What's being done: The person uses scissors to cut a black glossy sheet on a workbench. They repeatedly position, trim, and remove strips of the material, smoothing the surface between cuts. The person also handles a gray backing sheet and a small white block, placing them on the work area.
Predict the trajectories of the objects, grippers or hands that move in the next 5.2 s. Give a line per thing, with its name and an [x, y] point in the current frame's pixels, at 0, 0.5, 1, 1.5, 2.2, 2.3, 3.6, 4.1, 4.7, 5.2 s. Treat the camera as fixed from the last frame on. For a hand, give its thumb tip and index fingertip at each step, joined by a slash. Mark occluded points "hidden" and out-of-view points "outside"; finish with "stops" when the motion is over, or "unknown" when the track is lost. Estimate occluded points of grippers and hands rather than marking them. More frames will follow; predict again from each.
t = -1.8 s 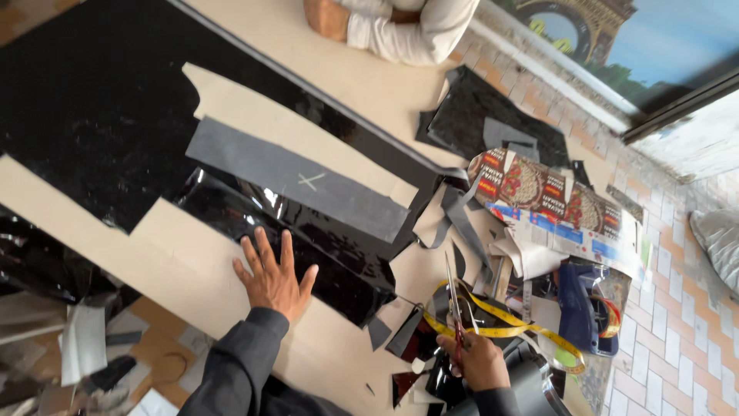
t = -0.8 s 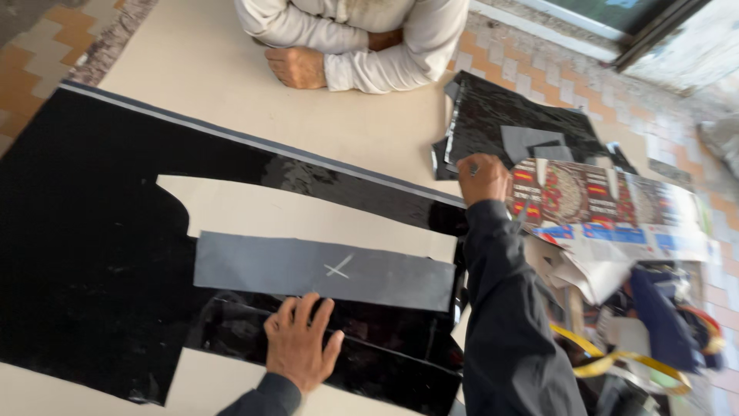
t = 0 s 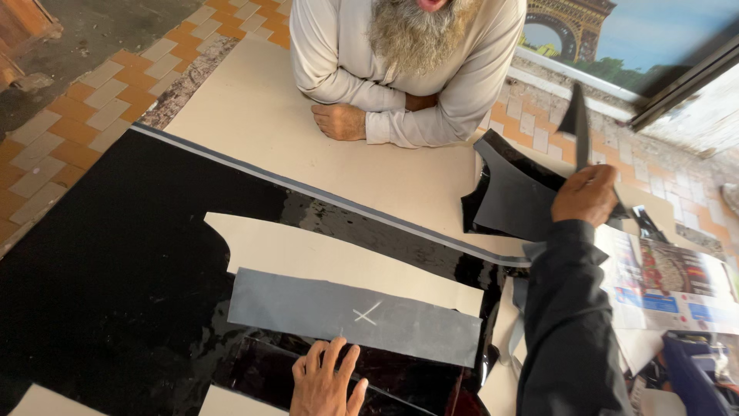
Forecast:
wide glossy black panel with gray backing: [581, 133] [656, 183] [703, 363] outside outside outside outside outside outside outside
left hand: [361, 386]/[353, 348] [369, 382]/[356, 347] [380, 379]/[358, 337] outside outside outside outside outside outside [111, 177]/[81, 125]
right hand: [588, 172]/[590, 175] outside outside outside outside outside outside outside outside outside

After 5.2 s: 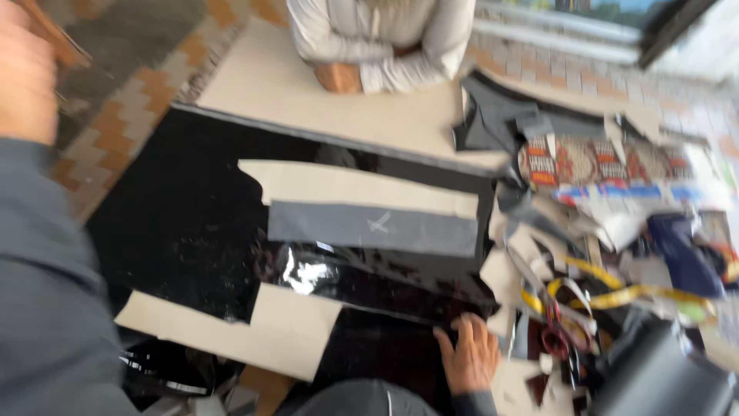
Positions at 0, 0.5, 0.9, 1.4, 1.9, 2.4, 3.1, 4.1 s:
wide glossy black panel with gray backing: [387, 352] [393, 352] [414, 361] [432, 373] [458, 376] stops
left hand: [165, 98]/[138, 59] [241, 151]/[235, 130] [439, 306]/[439, 300] [484, 341]/[481, 328] [482, 344]/[479, 330] [484, 328]/[482, 329] [483, 333]/[483, 332] [485, 341]/[485, 332]
right hand: [438, 330]/[456, 322] [439, 365]/[442, 357] [440, 372]/[441, 360] [445, 373]/[447, 363] outside/[582, 409] [595, 407]/[601, 399] [490, 335]/[483, 335] [491, 343]/[485, 342]

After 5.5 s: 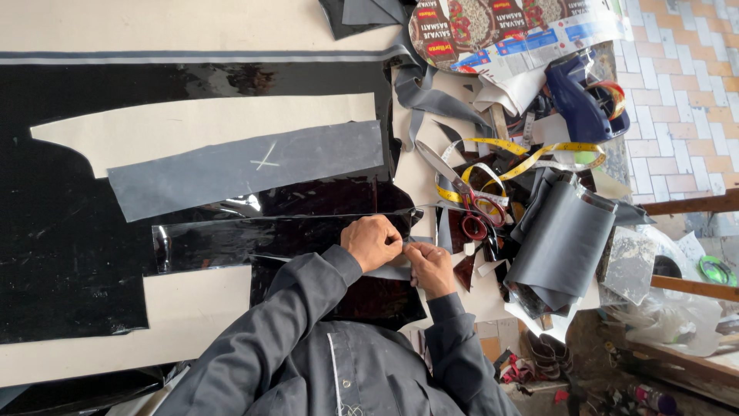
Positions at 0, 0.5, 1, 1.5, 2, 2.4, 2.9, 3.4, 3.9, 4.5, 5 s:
wide glossy black panel with gray backing: [375, 298] [375, 298] [375, 298] [322, 283] [330, 278] [332, 288] [330, 290] [326, 291] [327, 297] [324, 295] [324, 302]
long glossy black strip with gray backing: [271, 240] [276, 240] [238, 224] [170, 235] stops
left hand: [400, 243]/[397, 244] [399, 238]/[396, 240] [112, 202]/[118, 199] [267, 287]/[247, 292] [269, 273]/[252, 275] [268, 277]/[263, 258] [270, 283]/[267, 264] [269, 285]/[266, 266] [269, 287]/[269, 271] [263, 291]/[265, 275] [299, 300]/[284, 271]
right hand: [409, 247]/[403, 251] [414, 242]/[409, 257] [414, 276]/[420, 261] [391, 272]/[402, 267] [414, 259]/[423, 251] [411, 271]/[419, 264] [408, 272]/[403, 253] [410, 272]/[405, 251] [411, 274]/[405, 254] [409, 273]/[404, 253] [424, 266]/[416, 247]

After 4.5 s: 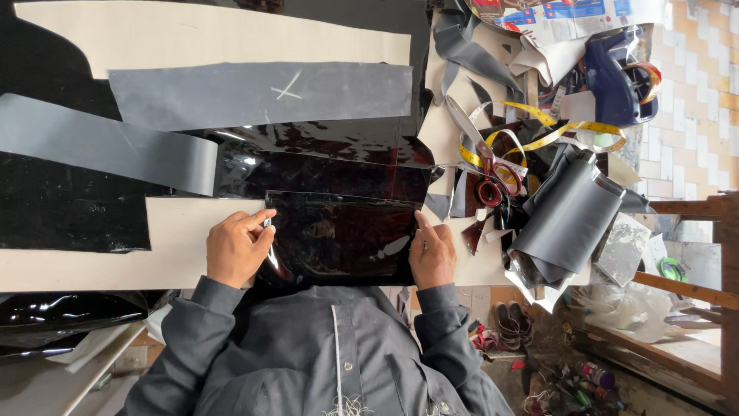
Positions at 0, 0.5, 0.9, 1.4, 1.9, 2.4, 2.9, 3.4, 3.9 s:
red-handled scissors: [485, 159] [485, 159] [485, 159] [485, 159] [485, 159] [485, 159] [485, 159] [485, 159] [466, 156]
wide glossy black panel with gray backing: [341, 239] [346, 244] [330, 250] [334, 257] [336, 248] [334, 243] [333, 240] [347, 229] [342, 237]
small white chalk block: hidden hidden hidden [280, 187] [237, 206] [233, 187] [244, 134] [305, 99] [305, 99]
left hand: [271, 227]/[275, 212] [308, 243]/[298, 210] [311, 246]/[286, 215] [310, 243]/[288, 214] [312, 239]/[287, 212] [311, 237]/[287, 210] [309, 236]/[287, 208] [313, 225]/[287, 198] [301, 223]/[264, 197]
right hand: [420, 234]/[418, 213] [435, 229]/[432, 209] [458, 224]/[459, 210] [276, 191]/[267, 184] [227, 202]/[219, 205] [225, 182]/[215, 187] [239, 129]/[228, 130] [458, 166]/[459, 149] [476, 191]/[487, 165]

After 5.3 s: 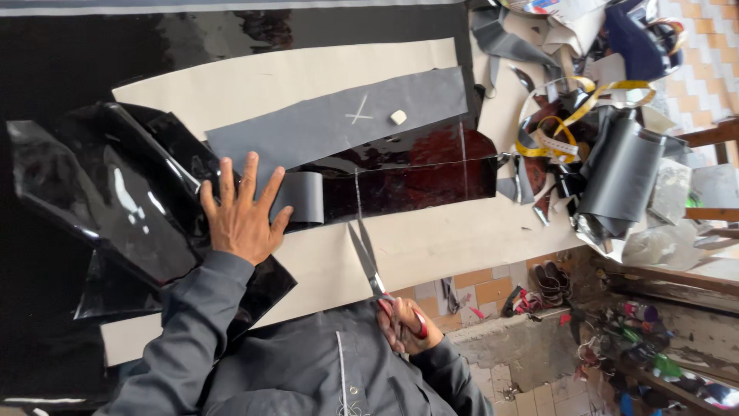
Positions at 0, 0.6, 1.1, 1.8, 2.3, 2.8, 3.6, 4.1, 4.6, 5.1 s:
red-handled scissors: [376, 283] [375, 267] [375, 266] [377, 264] [379, 264] [378, 265] [371, 250] [426, 284] [531, 196] [540, 185]
wide glossy black panel with gray backing: [121, 202] [127, 202] [127, 207] [124, 209] [123, 208] [123, 206] [120, 208] [125, 200] [119, 226] [119, 226]
left hand: [288, 209]/[281, 169] [291, 207]/[283, 171] [291, 209]/[283, 173] [290, 210]/[283, 175] [290, 209]/[283, 174] [290, 209]/[283, 174] [289, 207]/[282, 173] [288, 204]/[283, 168] [316, 209]/[288, 171] [459, 229]/[433, 190]
right hand: [404, 298]/[389, 326] [365, 285]/[366, 301] [363, 285]/[364, 301] [368, 284]/[372, 305] [370, 285]/[375, 301] [368, 287]/[374, 305] [359, 267]/[367, 288] [426, 306]/[425, 318] [520, 220]/[542, 224] [468, 221]/[472, 182]

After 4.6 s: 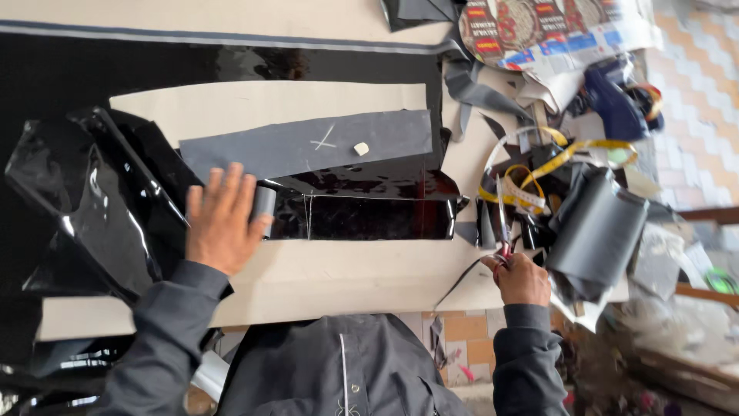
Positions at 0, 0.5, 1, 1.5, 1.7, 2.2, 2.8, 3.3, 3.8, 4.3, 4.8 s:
gray strip marked with an X: [309, 143] [309, 143] [309, 143] [309, 143] [309, 143] [309, 143] [320, 132] [319, 122] [272, 56] stops
short glossy black rectangular strip: [381, 218] [381, 218] [400, 218] [390, 189] [381, 175] [374, 180] [374, 165] [374, 173] stops
left hand: [270, 217]/[250, 177] [416, 258]/[394, 215] [336, 225]/[333, 199] [327, 191]/[322, 180] [316, 171]/[306, 157] [305, 149]/[294, 131] [313, 116]/[295, 74] [306, 112]/[293, 106] [320, 178]/[300, 157] [310, 157]/[291, 136] [305, 160]/[284, 147]
right hand: [485, 259]/[509, 267] [428, 251]/[434, 213] [451, 229]/[452, 216] [453, 205]/[465, 191] [455, 167]/[464, 161] [457, 134]/[467, 140] [435, 170]/[441, 150] [430, 161]/[435, 151] [440, 165]/[448, 152] [450, 163]/[456, 150] [451, 164]/[462, 150]

